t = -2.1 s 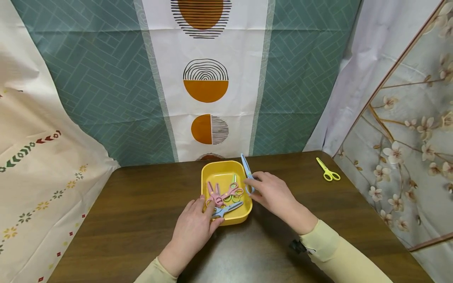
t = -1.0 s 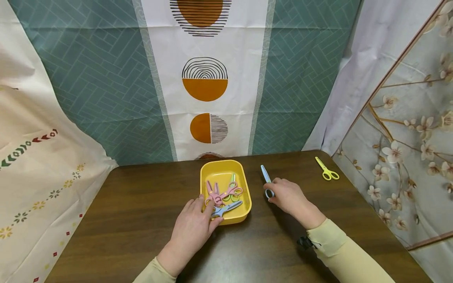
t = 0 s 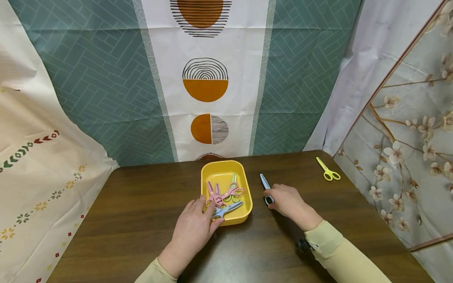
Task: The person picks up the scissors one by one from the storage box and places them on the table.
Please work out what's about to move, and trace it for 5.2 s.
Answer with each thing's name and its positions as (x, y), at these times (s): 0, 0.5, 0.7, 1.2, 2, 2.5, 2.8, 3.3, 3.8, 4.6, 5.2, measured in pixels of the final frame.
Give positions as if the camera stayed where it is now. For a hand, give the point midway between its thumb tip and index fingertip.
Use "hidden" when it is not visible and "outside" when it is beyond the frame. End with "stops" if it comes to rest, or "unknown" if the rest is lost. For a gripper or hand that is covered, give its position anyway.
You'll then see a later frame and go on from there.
blue scissors: (268, 189) (267, 190) (267, 190) (268, 193) (268, 195) (269, 195) (270, 193) (280, 186) (290, 180) (301, 172) (310, 170)
right hand: (266, 204) (265, 204) (265, 204) (266, 209) (265, 214) (266, 215) (267, 212) (275, 204) (284, 196) (294, 185) (301, 182)

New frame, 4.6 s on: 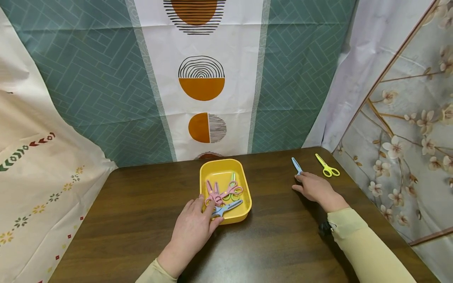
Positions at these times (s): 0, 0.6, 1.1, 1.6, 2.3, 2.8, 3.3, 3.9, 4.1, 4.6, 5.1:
blue scissors: (299, 170) (308, 168) stops
right hand: (293, 183) (300, 179) (303, 178) (305, 178) (305, 178) (291, 173) (261, 181) (237, 192) (232, 194) (227, 195) (226, 194)

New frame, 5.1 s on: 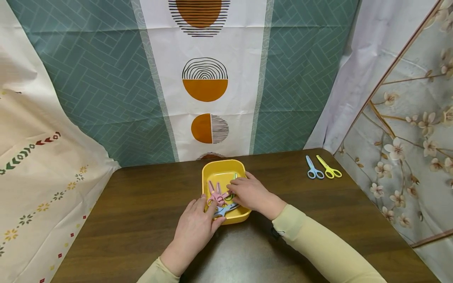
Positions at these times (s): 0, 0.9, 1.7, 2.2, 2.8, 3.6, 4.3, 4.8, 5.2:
pink scissors: (227, 194) (225, 195) (226, 196) (226, 195) (227, 196) (228, 195) (235, 188) (248, 181) (267, 178)
right hand: (228, 194) (226, 196) (226, 197) (227, 196) (228, 197) (230, 198) (238, 191) (250, 185) (267, 182)

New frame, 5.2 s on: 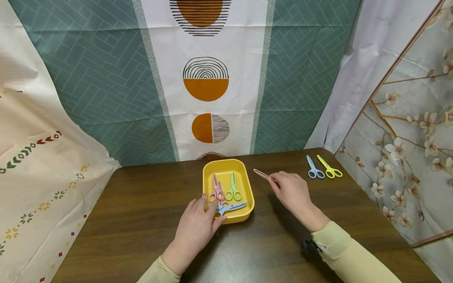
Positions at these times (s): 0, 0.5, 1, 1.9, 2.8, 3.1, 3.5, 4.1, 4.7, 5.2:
pink scissors: (268, 178) (271, 184) (272, 188) (277, 191) (278, 191) (278, 192) (278, 192) (279, 192) (279, 194) (282, 188)
right hand: (268, 181) (271, 187) (271, 190) (277, 193) (279, 201) (279, 205) (279, 206) (281, 206) (280, 213) (280, 204)

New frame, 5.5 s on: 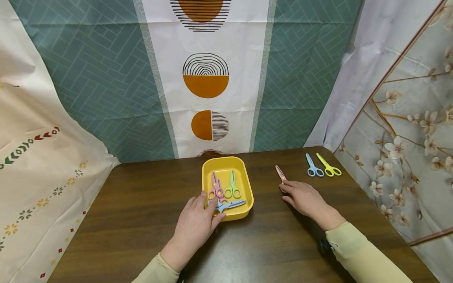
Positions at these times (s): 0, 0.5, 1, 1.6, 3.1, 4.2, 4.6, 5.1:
pink scissors: (284, 178) (289, 169) (294, 166) (297, 165) stops
right hand: (280, 193) (284, 182) (287, 177) (291, 177) (280, 174) (231, 191) (228, 195) (229, 196)

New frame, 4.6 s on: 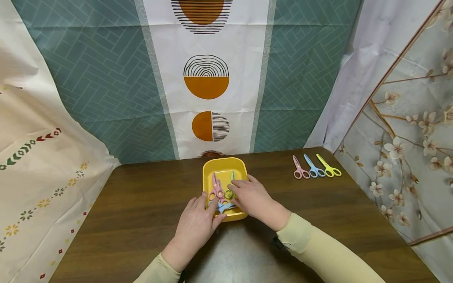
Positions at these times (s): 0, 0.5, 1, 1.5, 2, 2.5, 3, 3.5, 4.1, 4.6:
green scissors: (233, 182) (233, 182) (233, 182) (233, 182) (233, 181) (233, 181) (234, 181) (233, 181) (233, 178) (236, 173)

